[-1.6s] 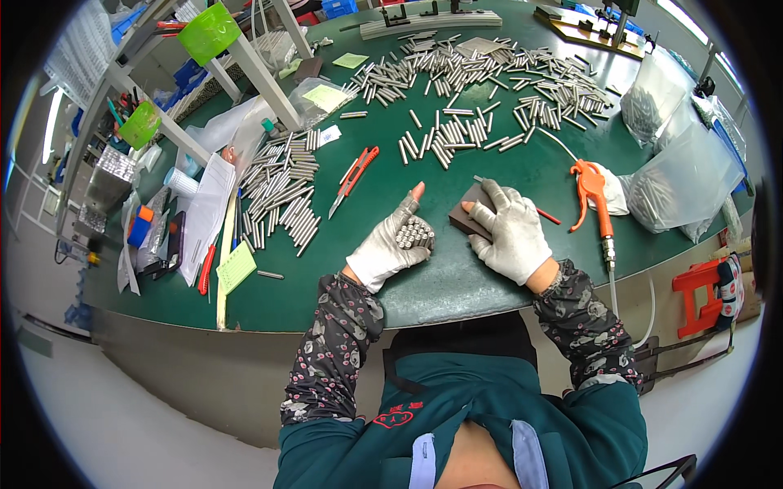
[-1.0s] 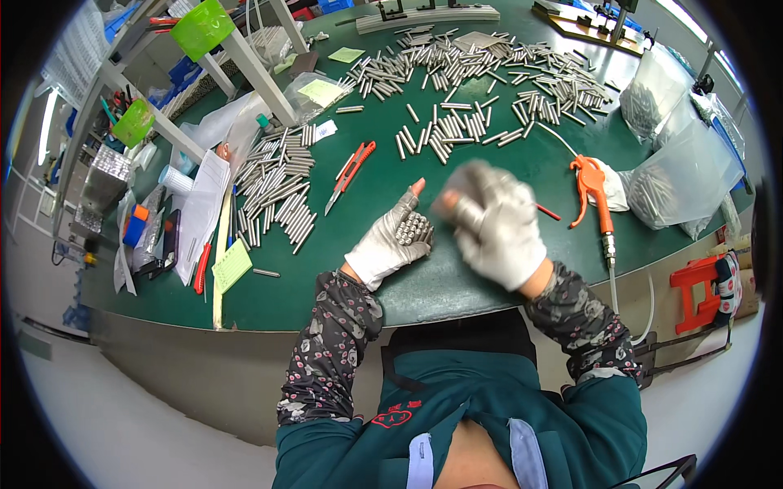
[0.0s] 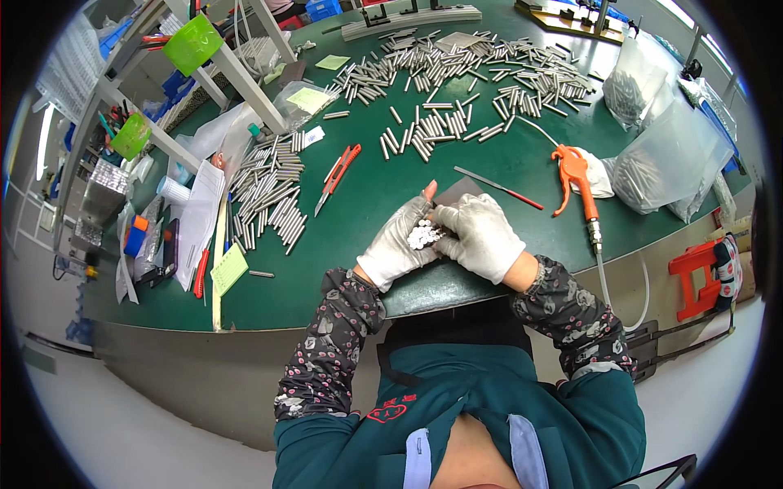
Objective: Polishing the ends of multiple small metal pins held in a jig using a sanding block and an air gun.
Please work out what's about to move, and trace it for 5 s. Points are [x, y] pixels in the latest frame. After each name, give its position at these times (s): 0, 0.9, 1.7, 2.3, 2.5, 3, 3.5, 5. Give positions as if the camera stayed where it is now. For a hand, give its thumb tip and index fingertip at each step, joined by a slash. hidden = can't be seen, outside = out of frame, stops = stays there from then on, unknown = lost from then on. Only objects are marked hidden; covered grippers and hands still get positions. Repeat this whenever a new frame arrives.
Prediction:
brown sanding block: [461, 199] [461, 199] [461, 199] [461, 199] [461, 199] [460, 207] [464, 167] [474, 165]
left hand: [445, 256]/[432, 186] [440, 256]/[429, 214] [445, 254]/[431, 216] [437, 255]/[439, 226] [434, 251]/[435, 225] [431, 249]/[427, 210] [435, 251]/[430, 214] [430, 254]/[427, 220]
right hand: [437, 243]/[434, 218] [437, 241]/[434, 220] [433, 240]/[432, 221] [430, 244]/[427, 219] [438, 243]/[433, 216] [460, 230]/[462, 189] [470, 197]/[456, 168] [469, 195]/[461, 174]

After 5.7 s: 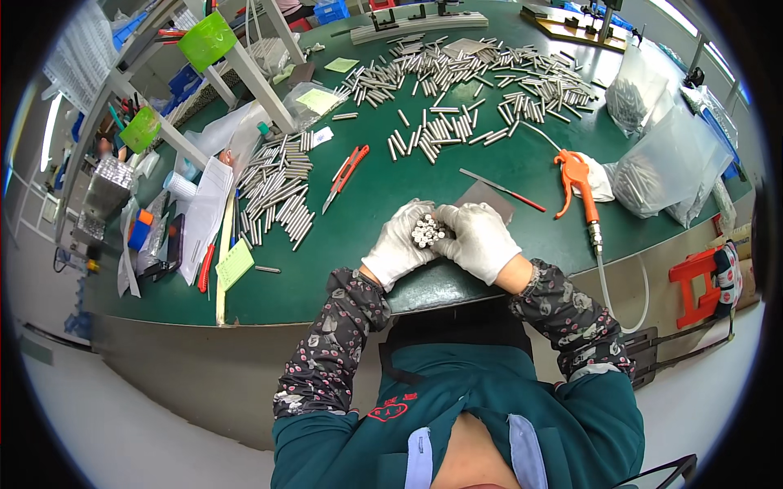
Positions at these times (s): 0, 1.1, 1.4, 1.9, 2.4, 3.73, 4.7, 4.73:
brown sanding block: [485, 205] [485, 205] [485, 205] [485, 205] [478, 206] [484, 193] [431, 227] [445, 201]
right hand: [436, 243]/[437, 217] [430, 237]/[433, 218] [436, 240]/[435, 222] [437, 235]/[438, 222] [470, 220]/[476, 184] [478, 226]/[467, 189] [437, 261]/[413, 230] [446, 241]/[427, 208]

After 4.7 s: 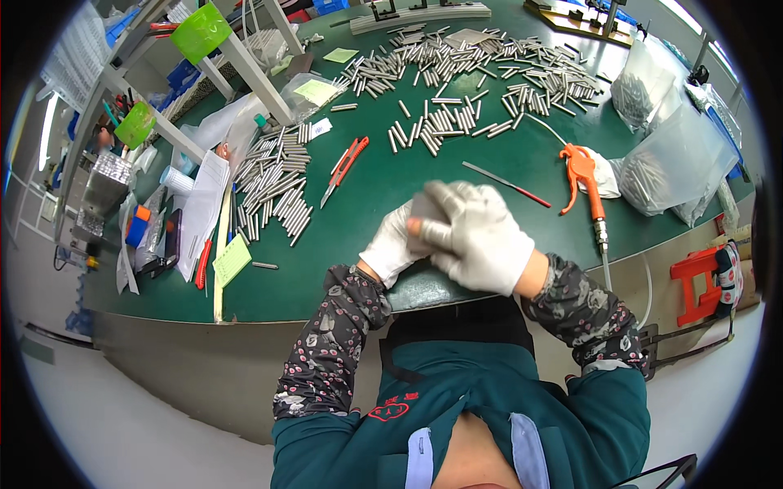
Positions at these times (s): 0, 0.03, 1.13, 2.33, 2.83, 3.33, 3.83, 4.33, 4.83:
bundle of small metal pins: [420, 225] [420, 225] [423, 230] [432, 220] [427, 226] [430, 226] [439, 240] stops
brown sanding block: [434, 221] [449, 195] [446, 198] [485, 203] stops
orange air blow gun: [580, 167] [580, 167] [580, 167] [580, 167] [586, 171] [613, 154] [561, 328] [566, 293] [561, 274]
left hand: [441, 240]/[438, 199] [442, 241]/[439, 200] [443, 244]/[437, 208] [445, 241]/[437, 201] [439, 246]/[437, 207] [441, 243]/[440, 204] [443, 251]/[456, 211] stops
right hand: [440, 257]/[415, 225] [449, 236]/[430, 202] [454, 220]/[441, 186] [516, 166]/[523, 135] [587, 164]/[600, 161] [610, 190]/[604, 182] [564, 364]/[551, 347] [562, 317]/[568, 303] [559, 307]/[566, 282]

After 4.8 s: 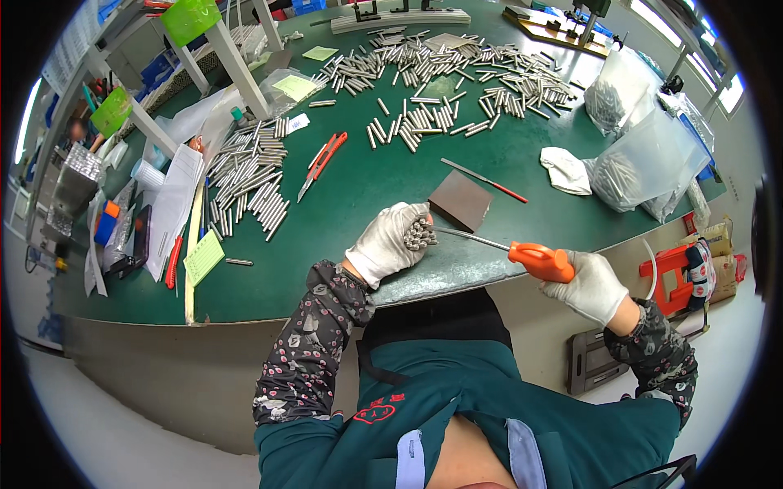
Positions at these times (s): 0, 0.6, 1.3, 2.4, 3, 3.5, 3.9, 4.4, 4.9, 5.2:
bundle of small metal pins: [418, 235] [417, 234] [415, 236] [413, 236] [414, 236] [404, 229] [400, 223] [395, 222] [387, 221] [388, 220]
orange air blow gun: [544, 263] [552, 265] [551, 262] [537, 261] [536, 272] [573, 157] [556, 159] stops
left hand: [423, 247]/[431, 211] [421, 245]/[431, 209] [421, 247]/[428, 212] [417, 250]/[426, 213] [416, 251]/[427, 213] [416, 253]/[417, 211] [415, 248]/[411, 197] [414, 245]/[405, 202] [408, 248]/[396, 200] [408, 247]/[396, 200]
right hand: [540, 298]/[545, 275] [549, 294]/[553, 268] [547, 292]/[551, 266] [536, 290]/[538, 264] [538, 297]/[540, 272] [567, 174]/[577, 163] [551, 174]/[564, 153] [405, 234]/[407, 208] stops

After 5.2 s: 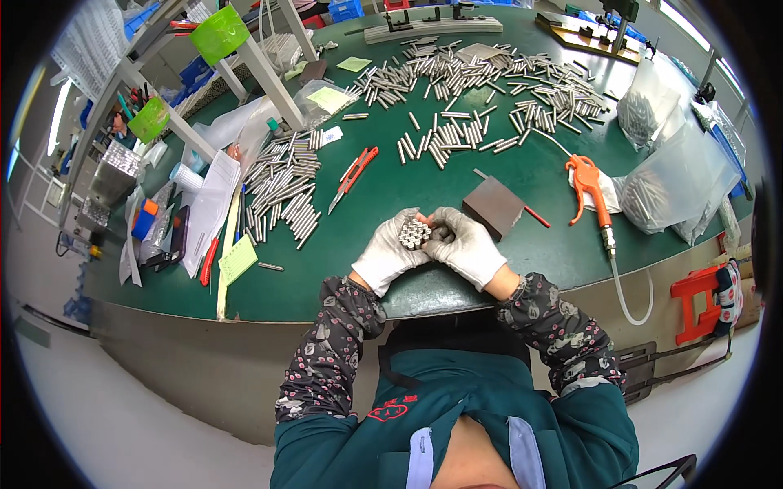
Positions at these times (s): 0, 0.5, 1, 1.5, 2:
right hand: [426, 248]/[429, 226] [429, 247]/[431, 225] [431, 246]/[433, 227] [443, 243]/[441, 220] [480, 228]/[491, 180]

